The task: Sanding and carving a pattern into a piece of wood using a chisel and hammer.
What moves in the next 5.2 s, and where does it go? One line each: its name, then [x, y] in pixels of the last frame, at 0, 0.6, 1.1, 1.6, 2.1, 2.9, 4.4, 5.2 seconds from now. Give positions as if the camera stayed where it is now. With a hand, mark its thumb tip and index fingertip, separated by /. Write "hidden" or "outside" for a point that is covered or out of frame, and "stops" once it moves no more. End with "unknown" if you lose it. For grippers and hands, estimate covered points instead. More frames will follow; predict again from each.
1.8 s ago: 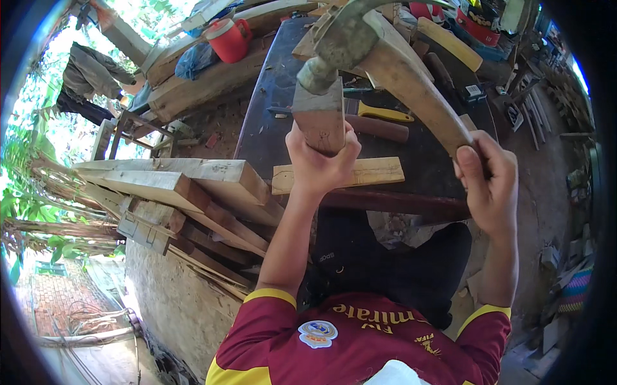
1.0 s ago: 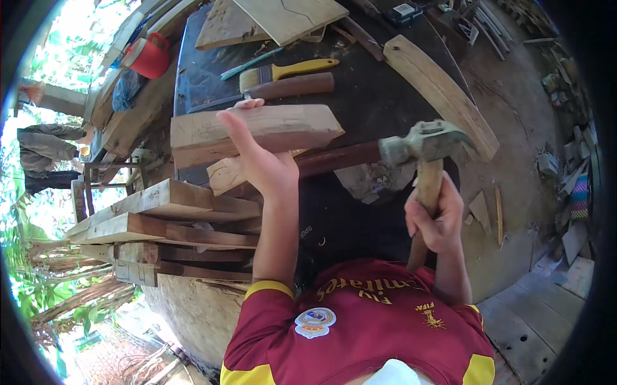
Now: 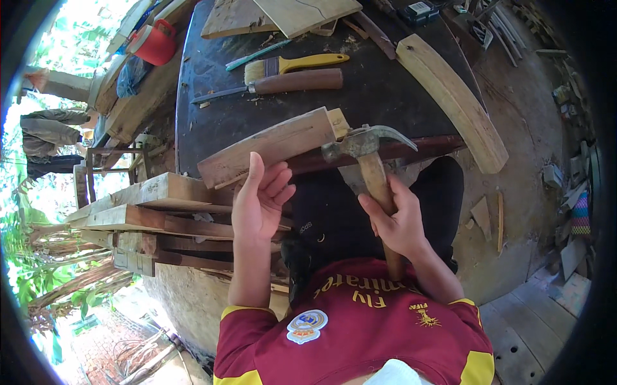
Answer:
claw hammer with wooden handle: [376, 180] [386, 189] [387, 194] [427, 173] [421, 157] [385, 148] [369, 142] [363, 150]
thick reddish-brown wood block: [267, 147] [268, 142] [281, 138] [273, 134] [273, 138] [267, 135] stops
left hand: [246, 159]/[267, 157] [261, 156]/[280, 156] [292, 131]/[268, 101] [298, 147]/[291, 101] [298, 147]/[283, 109] [279, 156]/[263, 124] [287, 155]/[263, 128] [286, 152]/[260, 126]
right hand: [362, 198]/[369, 188] [372, 206]/[383, 192] [373, 209]/[382, 197] [414, 186]/[414, 172] [412, 180]/[412, 156] [371, 160]/[368, 146] [360, 154]/[352, 144] [356, 165]/[351, 148]

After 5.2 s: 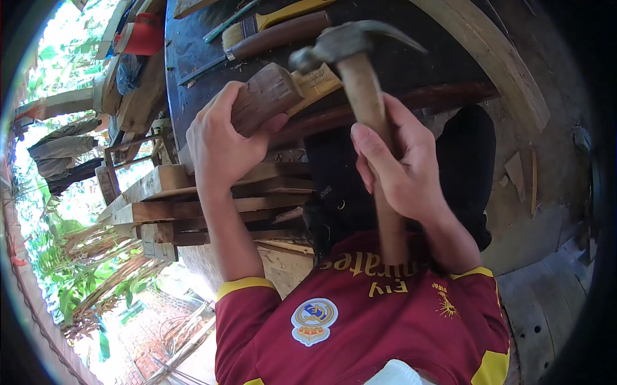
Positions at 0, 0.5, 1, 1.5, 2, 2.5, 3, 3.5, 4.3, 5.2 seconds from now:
claw hammer with wooden handle: [367, 104] [366, 108] [374, 109] [404, 94] [401, 96] [436, 84] [392, 96] [431, 62] [426, 64] [423, 64]
left hand: [282, 117]/[247, 94] [283, 116]/[248, 96] [282, 115]/[249, 95] [287, 120]/[249, 93] [285, 120]/[250, 94] [289, 114]/[249, 94] [290, 111]/[248, 96] [293, 112]/[250, 85] [291, 114]/[249, 96] [283, 118]/[244, 100]
right hand: [359, 124]/[353, 103] [362, 123]/[353, 106] [357, 129]/[348, 106] [394, 120]/[389, 89] [397, 112]/[388, 88] [432, 95]/[418, 74] [376, 117]/[364, 100] [404, 109]/[395, 61] [432, 91]/[432, 51] [428, 96]/[419, 54]

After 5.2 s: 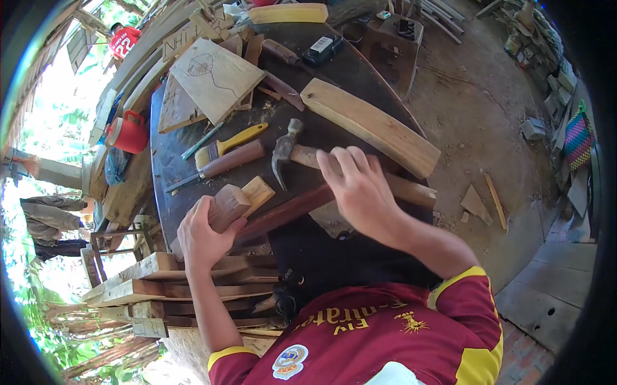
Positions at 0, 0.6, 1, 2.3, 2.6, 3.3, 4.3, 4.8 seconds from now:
claw hammer with wooden handle: [328, 164] [232, 175] stops
thick reddish-brown wood block: [219, 212] [213, 226] stops
pale board with drawn pattern: [216, 78] [216, 78] [212, 74] [167, 97] [133, 107] [136, 105] [128, 103] [125, 114]
flat brown wooden board: [178, 106] [178, 106] [178, 106] [189, 87] [159, 94] [163, 79] [159, 81] [154, 89]
left hand: [242, 221]/[214, 209] [236, 152]/[213, 118] [246, 104]/[225, 68] [159, 141]/[142, 101] [144, 133]/[119, 99] [147, 126]/[128, 89] [146, 131]/[125, 94] [141, 133]/[121, 96]
right hand: [335, 185]/[320, 159] [362, 241]/[360, 235] [363, 235]/[361, 228] [364, 256]/[356, 240] [344, 291]/[315, 271] [209, 85]/[201, 67] [209, 68]/[203, 57] [215, 66]/[208, 60]

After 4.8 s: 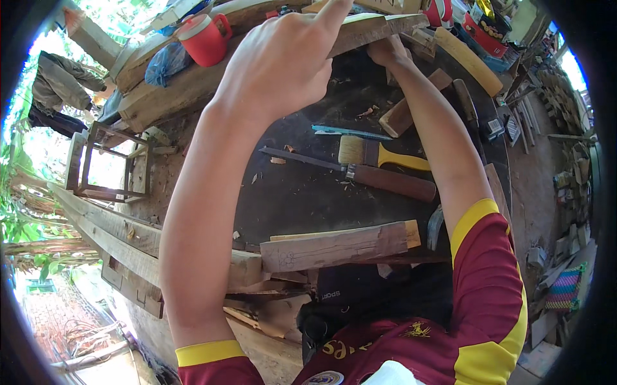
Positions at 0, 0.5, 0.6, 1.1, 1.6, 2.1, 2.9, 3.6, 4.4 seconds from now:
pale board with drawn pattern: [357, 22] [361, 23] [364, 23] [368, 23] [362, 28] [352, 52] [346, 83] stops
flat brown wooden board: [384, 29] [386, 30] [386, 31] [395, 30] [388, 33] [401, 59] [404, 79] stops
left hand: [322, 59]/outside [321, 58]/outside [322, 60]/outside [325, 59]/outside [326, 62]/outside [337, 102]/[375, 47] [432, 174]/[451, 143] [486, 268]/[492, 256] [345, 243]/[343, 233]
right hand: [372, 42]/[367, 29] [374, 43]/[372, 40] [374, 42]/[372, 38] [358, 44]/[358, 34] [363, 50]/[354, 38] [436, 139]/[427, 128] [522, 266]/[521, 261] [494, 267]/[497, 262] [454, 249]/[455, 241]

